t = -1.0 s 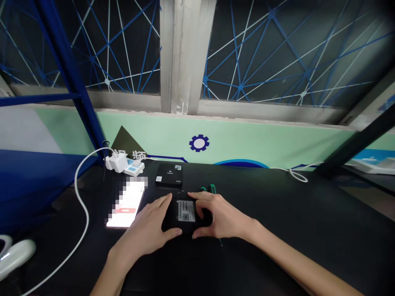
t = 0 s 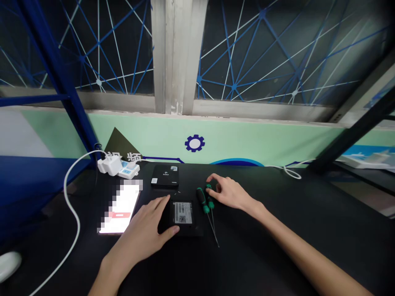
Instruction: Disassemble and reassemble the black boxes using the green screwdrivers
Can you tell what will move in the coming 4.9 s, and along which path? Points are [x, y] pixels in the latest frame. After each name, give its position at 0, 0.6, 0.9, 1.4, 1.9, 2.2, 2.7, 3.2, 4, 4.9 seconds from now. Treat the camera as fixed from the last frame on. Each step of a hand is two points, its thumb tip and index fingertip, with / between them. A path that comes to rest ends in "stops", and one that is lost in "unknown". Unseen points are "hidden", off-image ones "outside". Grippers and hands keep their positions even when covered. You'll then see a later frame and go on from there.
green and black screwdriver: [210, 203] [211, 203] [210, 205] [210, 207] [210, 205] [211, 203] [211, 196] [210, 191] [199, 184] [198, 185]
right hand: [209, 189]/[208, 183] [208, 193]/[203, 190] [201, 188]/[203, 188] [196, 190]/[204, 192] [196, 187]/[201, 190] [198, 182]/[202, 184] [209, 174]/[207, 179] [213, 172]/[210, 175] [214, 174]/[209, 176] [212, 174]/[207, 176]

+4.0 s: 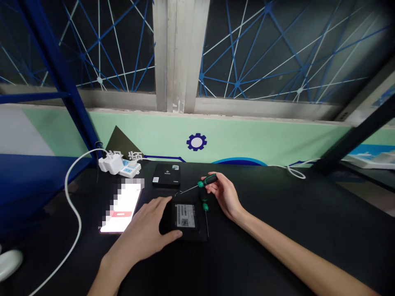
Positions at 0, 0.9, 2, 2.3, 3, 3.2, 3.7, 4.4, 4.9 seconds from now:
left hand: [178, 230]/[171, 197] [179, 229]/[170, 196] [180, 225]/[170, 194] [179, 224]/[170, 194] [176, 217]/[173, 196] [176, 216]/[177, 201] [177, 216]/[178, 204] stops

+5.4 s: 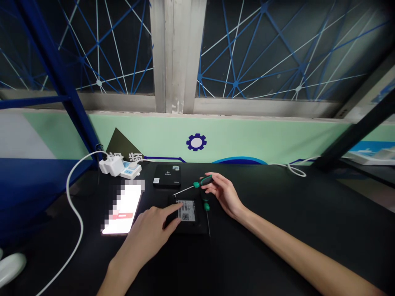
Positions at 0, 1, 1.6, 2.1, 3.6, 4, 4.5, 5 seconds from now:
green and black screwdriver: [197, 184] [204, 183] [208, 188] [209, 187] [215, 180] [204, 182] [203, 189] [206, 192]
left hand: [178, 217]/[181, 203] [176, 215]/[178, 201] [176, 216]/[180, 201] [176, 216]/[179, 201] [176, 216]/[177, 200] [175, 215]/[177, 200] [175, 215]/[172, 196] [173, 212]/[171, 195]
right hand: [211, 176]/[207, 175] [218, 173]/[214, 174] [218, 174]/[213, 175] [219, 173]/[214, 174] [226, 167]/[222, 168] [217, 170]/[214, 172] [214, 174]/[210, 176] [214, 175]/[209, 177]

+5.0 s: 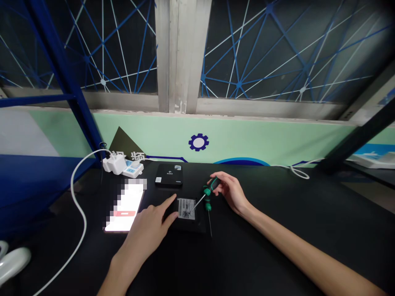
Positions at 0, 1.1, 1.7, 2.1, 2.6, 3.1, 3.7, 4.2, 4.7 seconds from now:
black box with grey label: [186, 212] [186, 211] [187, 211] [187, 211] [186, 212] [178, 218] [182, 219] stops
green and black screwdriver: [208, 192] [211, 196] [212, 196] [212, 195] [210, 185] [206, 184] [208, 183] [197, 180] [199, 183]
left hand: [175, 211]/[173, 194] [176, 212]/[173, 194] [186, 224]/[189, 216] [190, 229]/[193, 225] [178, 210]/[170, 201] [163, 203]/[166, 199] [170, 206]/[173, 200] [171, 208]/[175, 196] [171, 208]/[175, 197]
right hand: [216, 175]/[212, 177] [219, 178]/[215, 180] [221, 177]/[217, 180] [221, 177]/[218, 180] [221, 171]/[217, 174] [221, 171]/[215, 171] [219, 169]/[214, 164] [194, 186]/[190, 181] [193, 191]/[192, 196]

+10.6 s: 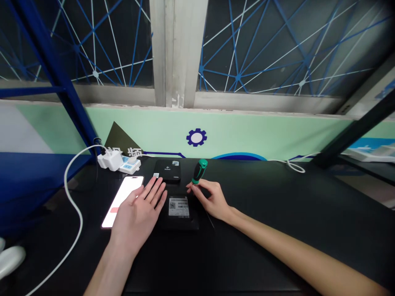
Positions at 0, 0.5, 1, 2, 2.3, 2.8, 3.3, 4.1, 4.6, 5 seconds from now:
left hand: [146, 187]/[154, 178] [147, 188]/[154, 177] [145, 188]/[153, 178] [149, 191]/[157, 184] [150, 192]/[158, 184] [151, 192]/[157, 184] [151, 192]/[157, 184] [150, 192]/[154, 181] [156, 191]/[160, 180] [153, 189]/[158, 177]

